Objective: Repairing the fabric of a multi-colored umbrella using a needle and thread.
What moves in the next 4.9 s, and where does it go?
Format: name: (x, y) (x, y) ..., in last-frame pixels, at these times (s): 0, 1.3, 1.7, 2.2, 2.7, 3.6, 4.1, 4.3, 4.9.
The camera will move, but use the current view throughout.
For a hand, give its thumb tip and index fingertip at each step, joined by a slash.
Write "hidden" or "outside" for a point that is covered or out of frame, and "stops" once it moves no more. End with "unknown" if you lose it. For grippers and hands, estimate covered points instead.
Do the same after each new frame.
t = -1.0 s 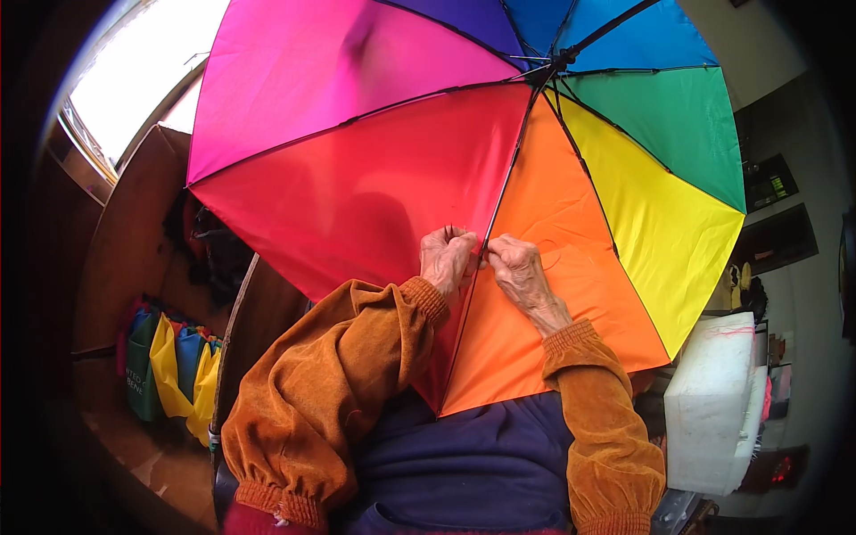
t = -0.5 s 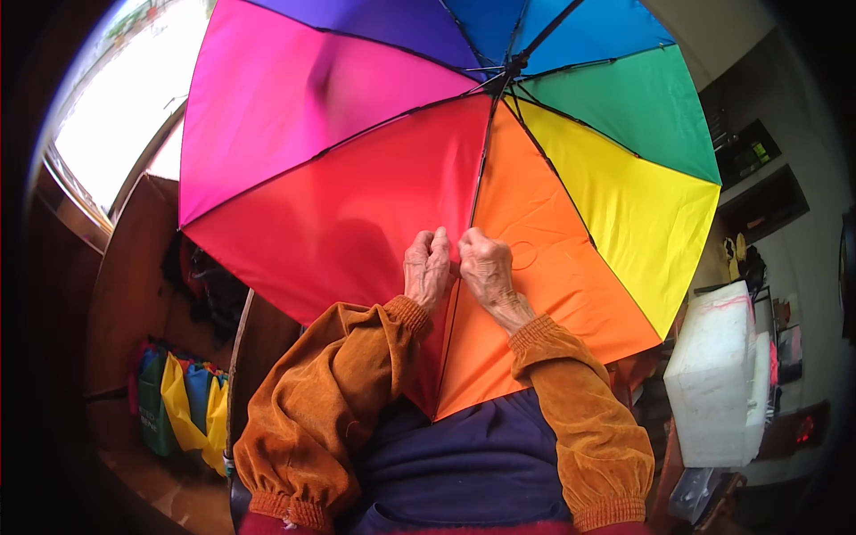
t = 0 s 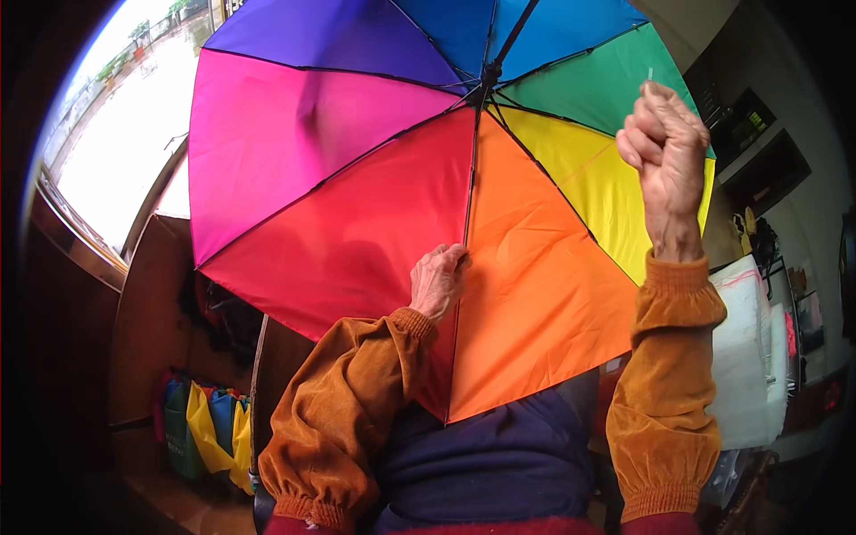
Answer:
sewing needle with thread: (650, 76) hidden (608, 201) (603, 177) hidden hidden hidden hidden hidden
rainbow-colored umbrella: (457, 174) (486, 185) (510, 190) (464, 183) (431, 198) (421, 197) (462, 192) (493, 191) (516, 200)
left hand: (461, 257)/(460, 252) (435, 260)/(437, 257) (446, 273)/(443, 278) (450, 268)/(443, 266) (452, 256)/(455, 257) (439, 239)/(437, 251) (445, 254)/(442, 258) (447, 265)/(446, 267) (440, 263)/(438, 264)
right hand: (646, 90)/(641, 96) (575, 193)/(569, 196) (607, 202)/(603, 208) (598, 181)/(593, 186) (559, 120)/(555, 124) (463, 241)/(466, 248) (519, 127)/(514, 130) (527, 121)/(520, 121) (580, 86)/(571, 88)

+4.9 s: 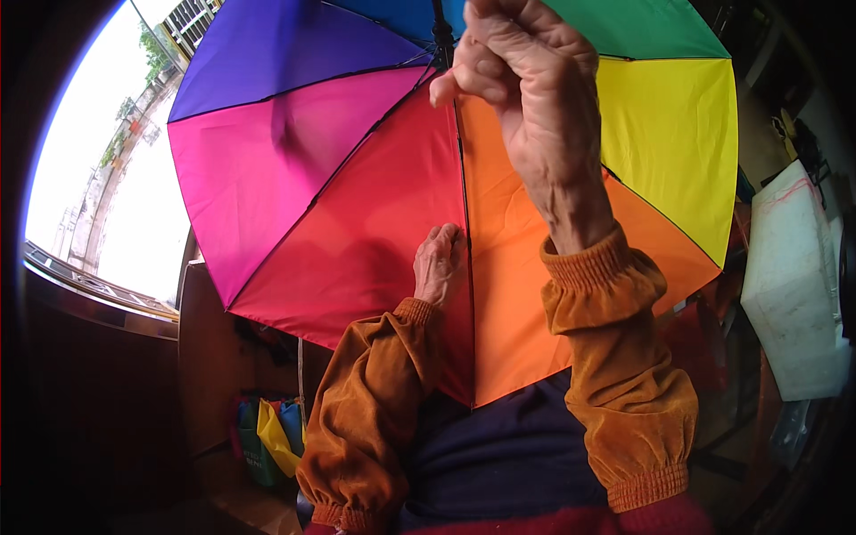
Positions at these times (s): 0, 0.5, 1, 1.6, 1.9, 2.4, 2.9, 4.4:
sewing needle with thread: hidden (412, 9) (407, 11) (410, 18) (409, 17) (413, 20) (427, 22) (446, 73)
small black thread snips: (452, 241) (457, 249) (459, 246) (457, 250) (460, 249) (456, 244) (461, 252) (485, 268)
left hand: (455, 241)/(454, 242) (457, 256)/(455, 245) (460, 250)/(459, 245) (462, 254)/(458, 249) (462, 257)/(459, 252) (458, 250)/(457, 244) (464, 258)/(459, 255) (507, 273)/(497, 271)
right hand: (473, 6)/(461, 14) (413, 50)/(401, 54) (408, 53)/(399, 60) (410, 50)/(400, 63) (414, 53)/(401, 60) (417, 52)/(404, 63) (433, 33)/(411, 54) (461, 95)/(463, 114)

